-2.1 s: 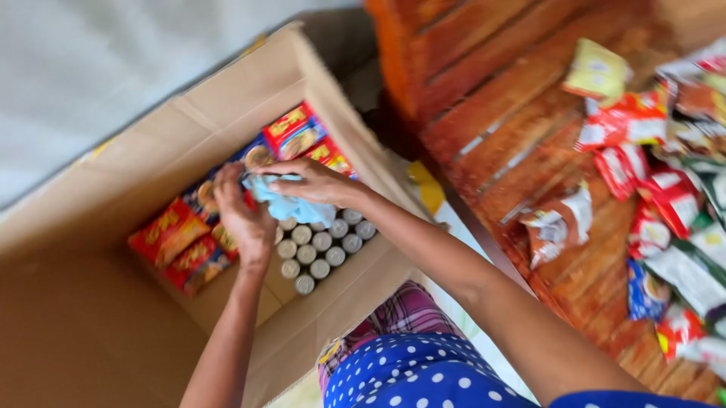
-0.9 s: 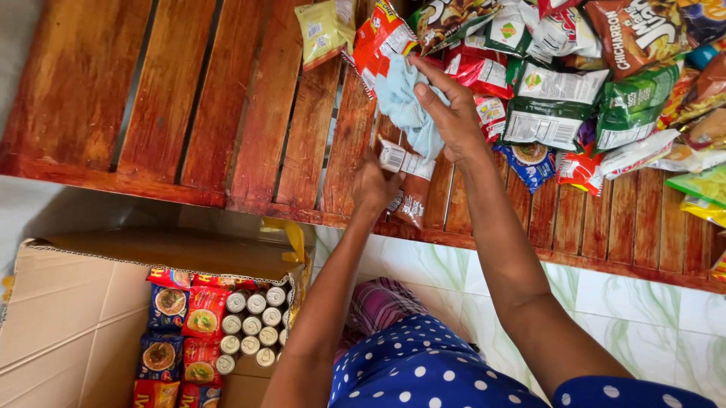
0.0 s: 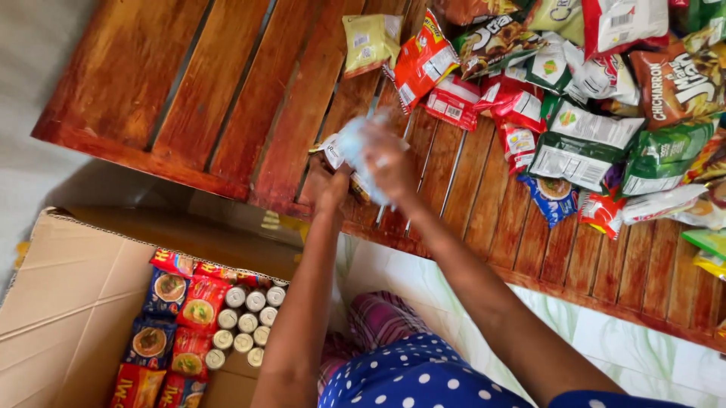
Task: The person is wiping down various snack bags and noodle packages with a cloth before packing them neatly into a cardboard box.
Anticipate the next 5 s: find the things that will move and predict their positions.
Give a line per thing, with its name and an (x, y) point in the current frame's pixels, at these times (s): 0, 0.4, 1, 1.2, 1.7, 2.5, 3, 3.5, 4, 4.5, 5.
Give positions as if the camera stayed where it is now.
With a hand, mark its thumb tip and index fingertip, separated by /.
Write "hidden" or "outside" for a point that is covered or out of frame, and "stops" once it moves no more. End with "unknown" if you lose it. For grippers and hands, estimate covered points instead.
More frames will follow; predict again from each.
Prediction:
light blue cloth: (363, 150) (422, 107) (385, 134) (356, 141) (401, 140) (419, 127) (458, 134) stops
brown Mang Juan chicharron bag: (346, 164) (357, 143) (376, 170) (382, 167) (371, 153) (354, 145) (323, 164) (255, 241) outside outside (200, 378)
left hand: (348, 154)/(329, 143) (358, 165)/(364, 148) (374, 169)/(330, 138) (366, 177)/(333, 151) (377, 173)/(317, 144) (325, 148)/(329, 143) (258, 148)/(286, 155) (172, 209)/(215, 208) outside/(52, 356) outside (193, 392)/(195, 389)
right hand: (364, 153)/(364, 147) (433, 89)/(427, 77) (371, 124)/(374, 118) (336, 141)/(342, 133) (395, 142)/(395, 123) (415, 137)/(399, 113) (386, 102)/(371, 111) (341, 145)/(335, 158) (103, 257)/(131, 261) (61, 404)/(82, 395) (210, 344)/(208, 341)

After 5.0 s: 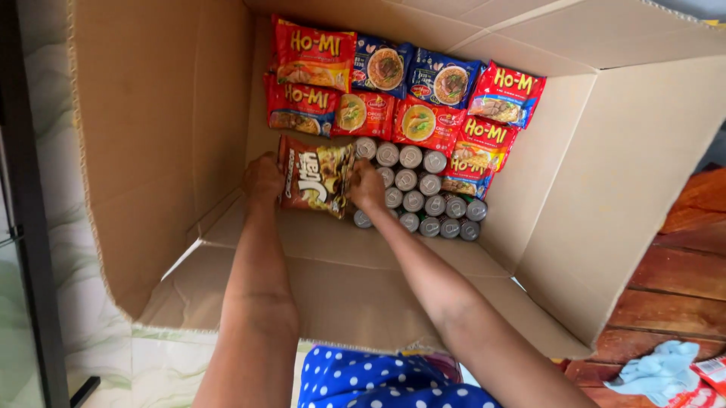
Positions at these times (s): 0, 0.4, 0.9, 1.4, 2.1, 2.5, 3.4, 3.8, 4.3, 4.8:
brown Mang Juan chicharron bag: (316, 177) (319, 175) (315, 173) (318, 169) (315, 186) (325, 190) (337, 202) (333, 232) stops
red-orange Ri-Chee snack bag: (714, 374) (714, 374) (714, 374) (714, 374) (714, 374) (714, 374) (714, 374) (714, 374) (714, 374) (722, 347)
small silver-topped can: (364, 148) (364, 148) (364, 148) (358, 140) (358, 178) (362, 180) (381, 192) stops
left hand: (280, 164)/(277, 163) (289, 164)/(287, 161) (292, 166)/(290, 162) (290, 154)/(293, 152) (290, 157)/(292, 162) (313, 199)/(303, 183) (313, 185)/(307, 182) (370, 151)/(359, 126) outside outside
right hand: (351, 173)/(353, 169) (345, 187)/(349, 177) (331, 186)/(334, 181) (368, 148)/(358, 124) (366, 180)/(357, 163) (369, 185)/(357, 169) (414, 182)/(405, 159) (460, 171)/(464, 138) outside outside

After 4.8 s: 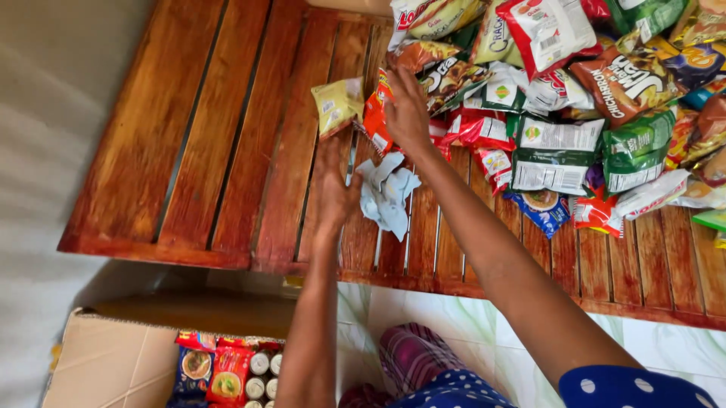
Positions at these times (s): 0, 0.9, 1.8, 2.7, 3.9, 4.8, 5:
light blue cloth: (387, 194) (387, 194) (358, 179) (303, 177) (264, 172) (272, 194) (294, 164)
red-orange Ri-Chee snack bag: (379, 113) (327, 161) (304, 194) (297, 208) (260, 202) (277, 172) (282, 184)
left hand: (359, 172)/(333, 137) (283, 161)/(302, 160) (265, 203)/(266, 210) (279, 203)/(277, 209) (266, 184)/(257, 182) (240, 171)/(274, 161) (260, 174)/(268, 159)
right hand: (384, 96)/(389, 66) (358, 132)/(354, 138) (358, 179)/(358, 166) (289, 199)/(285, 182) (275, 164)/(273, 141) (291, 190)/(292, 175) (314, 155)/(304, 146)

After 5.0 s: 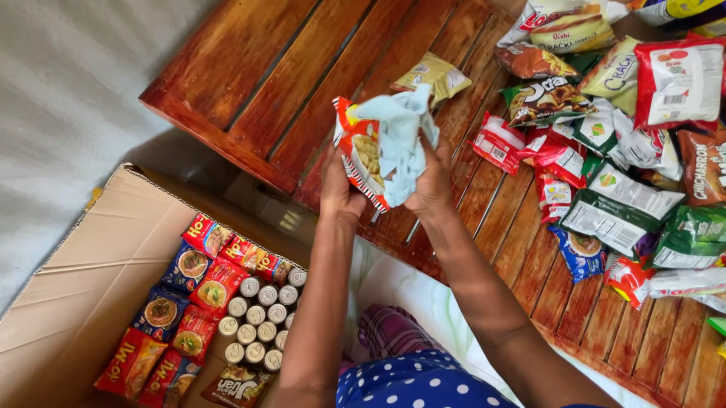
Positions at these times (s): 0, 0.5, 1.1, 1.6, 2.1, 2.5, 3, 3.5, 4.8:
light blue cloth: (399, 136) (362, 158) (345, 183) (382, 183) (470, 152) (512, 169) stops
red-orange Ri-Chee snack bag: (361, 153) (325, 137) (341, 131) (372, 219) (368, 189) (386, 190) (390, 184) (354, 165) (343, 173)
left hand: (345, 137)/(354, 125) (321, 145)/(308, 131) (312, 155)/(346, 139) (400, 232)/(389, 199) (368, 194)/(350, 154) (380, 193)/(372, 161) (356, 166)/(359, 165) (297, 149)/(305, 147) (259, 180)/(293, 174)
right hand: (414, 133)/(404, 120) (377, 172)/(372, 139) (350, 196)/(347, 149) (378, 153)/(396, 167) (476, 128)/(487, 132) (421, 143)/(411, 150) (411, 145)/(402, 153) (404, 163)/(398, 172) (405, 136)/(396, 143)

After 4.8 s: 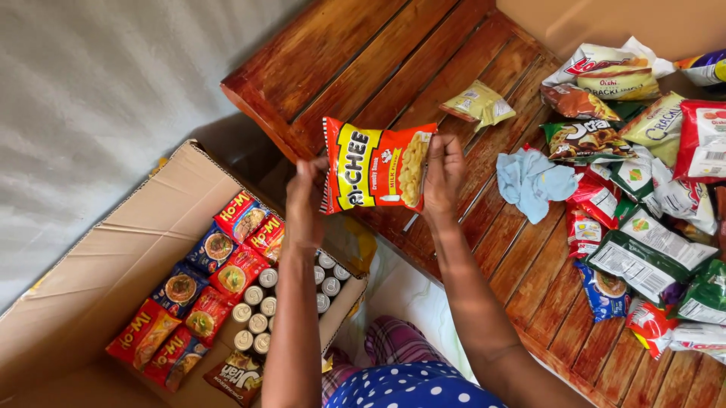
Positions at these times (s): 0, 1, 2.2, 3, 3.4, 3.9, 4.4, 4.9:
red-orange Ri-Chee snack bag: (377, 167) (233, 243) (247, 344) (246, 343) (233, 365) (241, 359) (238, 363) (204, 377)
left hand: (304, 161)/(333, 161) (184, 256)/(184, 261) (217, 361)/(221, 359) (225, 354)/(227, 350) (199, 355)/(205, 351) (192, 348)/(206, 351) (225, 346)/(226, 344) (197, 349)/(198, 349)
right hand: (436, 142)/(427, 147) (274, 184)/(282, 188) (257, 316)/(254, 315) (253, 328)/(250, 319) (252, 362)/(256, 361) (271, 361)/(271, 357) (269, 364)/(274, 359) (225, 325)/(225, 320)

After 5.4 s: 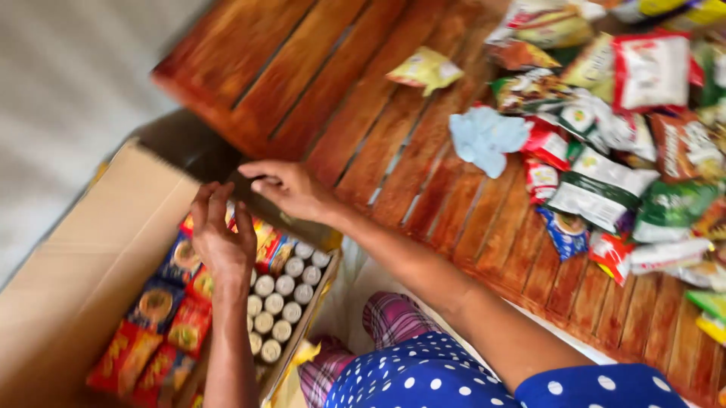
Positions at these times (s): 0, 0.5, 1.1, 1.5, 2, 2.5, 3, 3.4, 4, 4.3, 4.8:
light blue cloth: (488, 137) (488, 137) (488, 137) (488, 137) (488, 137) (451, 112) (384, 119) (382, 130) (401, 130) (384, 139) (409, 113)
pale yellow Cracklings bag: (425, 70) (415, 72) (376, 121) (378, 125) (386, 131) (385, 124) (381, 146) (392, 139) (394, 151) (389, 158) (393, 153)
left hand: (238, 204)/(227, 184) (373, 158)/(372, 138) (352, 130)/(353, 133) (338, 131)/(348, 142) (334, 133)/(350, 152) (362, 150)/(358, 153) (364, 164)/(366, 165) (359, 172)/(359, 177) (380, 153)/(350, 129) (379, 158)/(357, 146) (372, 164)/(336, 131)
right hand: (256, 185)/(244, 168) (400, 108)/(403, 60) (393, 136)/(386, 133) (407, 136)/(404, 137) (411, 117)/(399, 127) (458, 132)/(459, 114) (369, 125)/(371, 115) (364, 145)/(364, 132) (401, 135)/(397, 130) (373, 151)/(365, 144) (413, 109)/(411, 106)

